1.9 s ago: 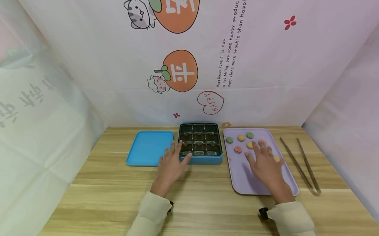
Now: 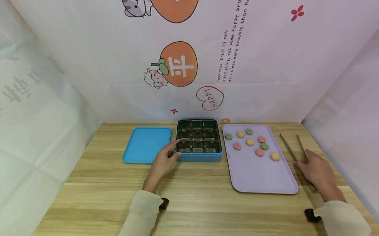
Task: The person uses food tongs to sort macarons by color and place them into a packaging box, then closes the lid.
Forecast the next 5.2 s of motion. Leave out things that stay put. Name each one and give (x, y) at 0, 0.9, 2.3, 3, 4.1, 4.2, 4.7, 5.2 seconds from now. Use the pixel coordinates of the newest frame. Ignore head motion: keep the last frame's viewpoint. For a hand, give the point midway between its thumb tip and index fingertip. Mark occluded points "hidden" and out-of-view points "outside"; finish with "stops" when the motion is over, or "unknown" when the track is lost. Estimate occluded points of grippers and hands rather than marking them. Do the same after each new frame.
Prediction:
metal food tongs: (302, 163) (300, 162) (302, 168) (298, 172) stops
right hand: (306, 156) (306, 159) (311, 172) (305, 178) stops

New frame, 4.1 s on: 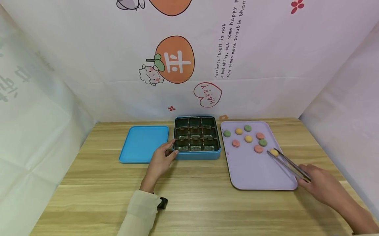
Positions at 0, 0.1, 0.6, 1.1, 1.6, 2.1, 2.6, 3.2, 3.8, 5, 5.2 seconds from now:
metal food tongs: (297, 170) (296, 170) (296, 170) (297, 170) (295, 167) (279, 160) (253, 152) (215, 155) (205, 154) stops
yellow macaron: (274, 153) (273, 152) (273, 152) (274, 151) (270, 146) (253, 140) (229, 137) (192, 143) (184, 143) (182, 149) (182, 149)
right hand: (301, 174) (302, 173) (303, 174) (304, 173) (301, 171) (284, 164) (259, 157) (223, 157) (213, 155) stops

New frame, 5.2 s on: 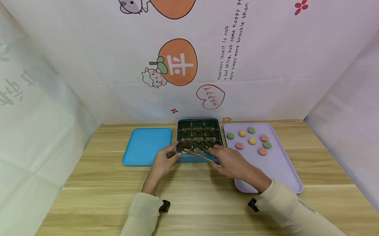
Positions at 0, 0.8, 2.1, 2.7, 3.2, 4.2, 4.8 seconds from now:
metal food tongs: (207, 155) (209, 154) (250, 148) (263, 147) (267, 149) (270, 151) (270, 152)
right hand: (213, 156) (219, 156) (259, 154) (270, 153) (276, 155) stops

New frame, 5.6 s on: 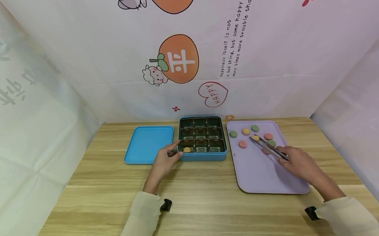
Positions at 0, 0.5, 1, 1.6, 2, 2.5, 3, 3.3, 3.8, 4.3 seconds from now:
metal food tongs: (274, 151) (274, 151) (275, 150) (270, 145) (256, 140) (230, 140) (213, 144) (209, 143) (206, 142) (205, 142)
yellow macaron: (255, 138) (255, 138) (255, 136) (250, 130) (236, 126) (212, 128) (195, 133) (191, 133) (189, 133) (187, 138)
right hand: (282, 155) (282, 155) (282, 154) (275, 150) (263, 147) (238, 145) (221, 146) (216, 145) (213, 144) (212, 144)

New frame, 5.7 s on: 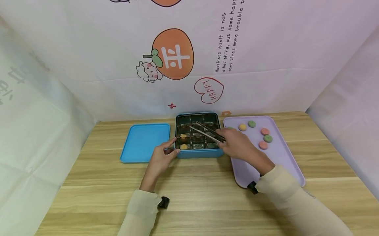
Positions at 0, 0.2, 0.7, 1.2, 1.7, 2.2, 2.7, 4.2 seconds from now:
metal food tongs: (213, 136) (220, 133) (243, 128) (256, 132) (258, 134) stops
right hand: (221, 137) (229, 135) (250, 133) (263, 138) (265, 138) (264, 138) (266, 143) (263, 141)

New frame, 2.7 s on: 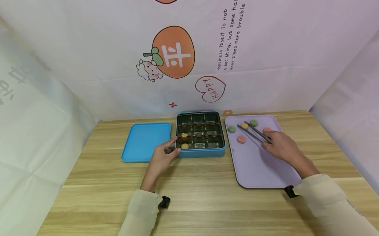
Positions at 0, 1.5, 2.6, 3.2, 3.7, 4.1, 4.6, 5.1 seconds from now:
metal food tongs: (260, 135) (261, 135) (251, 129) (231, 128) (213, 130) (205, 128) (202, 127) (202, 126)
yellow macaron: (245, 126) (245, 124) (232, 115) (213, 116) (196, 119) (188, 118) (186, 119) (184, 124)
right hand: (268, 143) (266, 140) (256, 133) (237, 133) (220, 130) (213, 129) stops

